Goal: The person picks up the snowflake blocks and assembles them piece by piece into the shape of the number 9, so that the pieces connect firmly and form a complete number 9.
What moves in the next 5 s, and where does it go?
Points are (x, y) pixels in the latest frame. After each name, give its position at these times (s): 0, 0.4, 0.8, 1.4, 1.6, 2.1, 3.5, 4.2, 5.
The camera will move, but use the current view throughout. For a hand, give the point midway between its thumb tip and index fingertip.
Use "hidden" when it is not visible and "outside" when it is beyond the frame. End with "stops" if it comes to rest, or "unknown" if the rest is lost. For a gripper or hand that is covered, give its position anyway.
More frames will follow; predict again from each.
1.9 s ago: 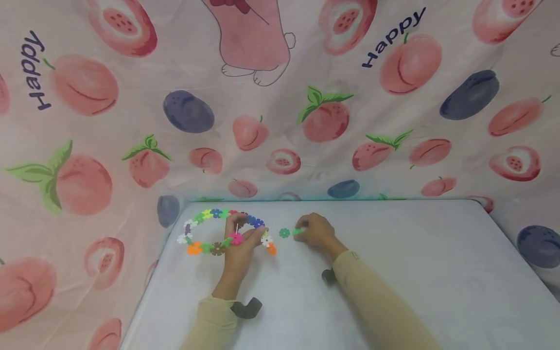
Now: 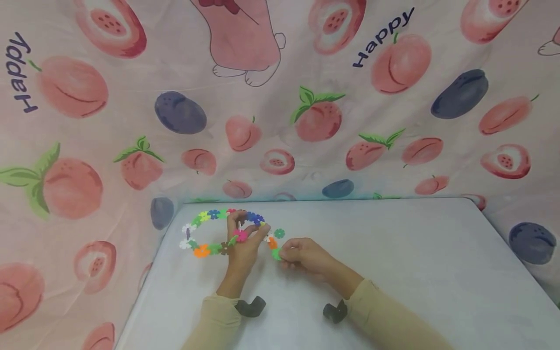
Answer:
light green snowflake block: (277, 254) (277, 252) (278, 254) (275, 251) (271, 252) (269, 258) (271, 243) (275, 239) (276, 243)
dark green snowflake block: (279, 233) (279, 233) (279, 233) (279, 233) (279, 233) (279, 232) (284, 248) (281, 243) (282, 248)
right hand: (280, 255) (281, 253) (281, 253) (284, 245) (284, 238) (279, 233) (288, 250) (284, 246) (284, 252)

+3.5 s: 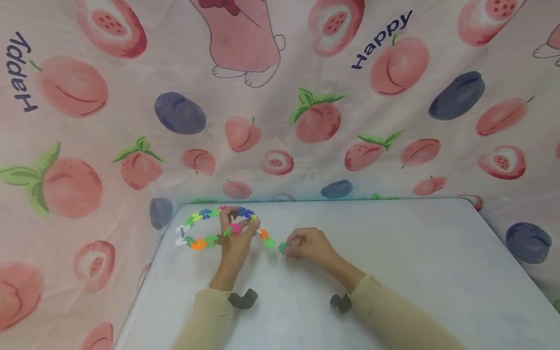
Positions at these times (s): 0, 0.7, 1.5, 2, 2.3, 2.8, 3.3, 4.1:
multicolored snowflake block chain: (227, 228) (230, 229) (232, 229) (239, 228) (260, 237) (302, 260) (300, 253) (308, 248)
light green snowflake block: (270, 243) (274, 239) (275, 243) (277, 256) (287, 278) (300, 309) (294, 298) (293, 287)
dark green snowflake block: (283, 248) (280, 244) (281, 248) (281, 266) (287, 290) (294, 321) (287, 307) (285, 292)
left hand: (251, 213) (252, 211) (257, 214) (268, 220) (288, 238) (319, 272) (317, 255) (313, 271)
right hand: (287, 250) (284, 246) (283, 252) (297, 249) (308, 240) (304, 225) (314, 223) (330, 224)

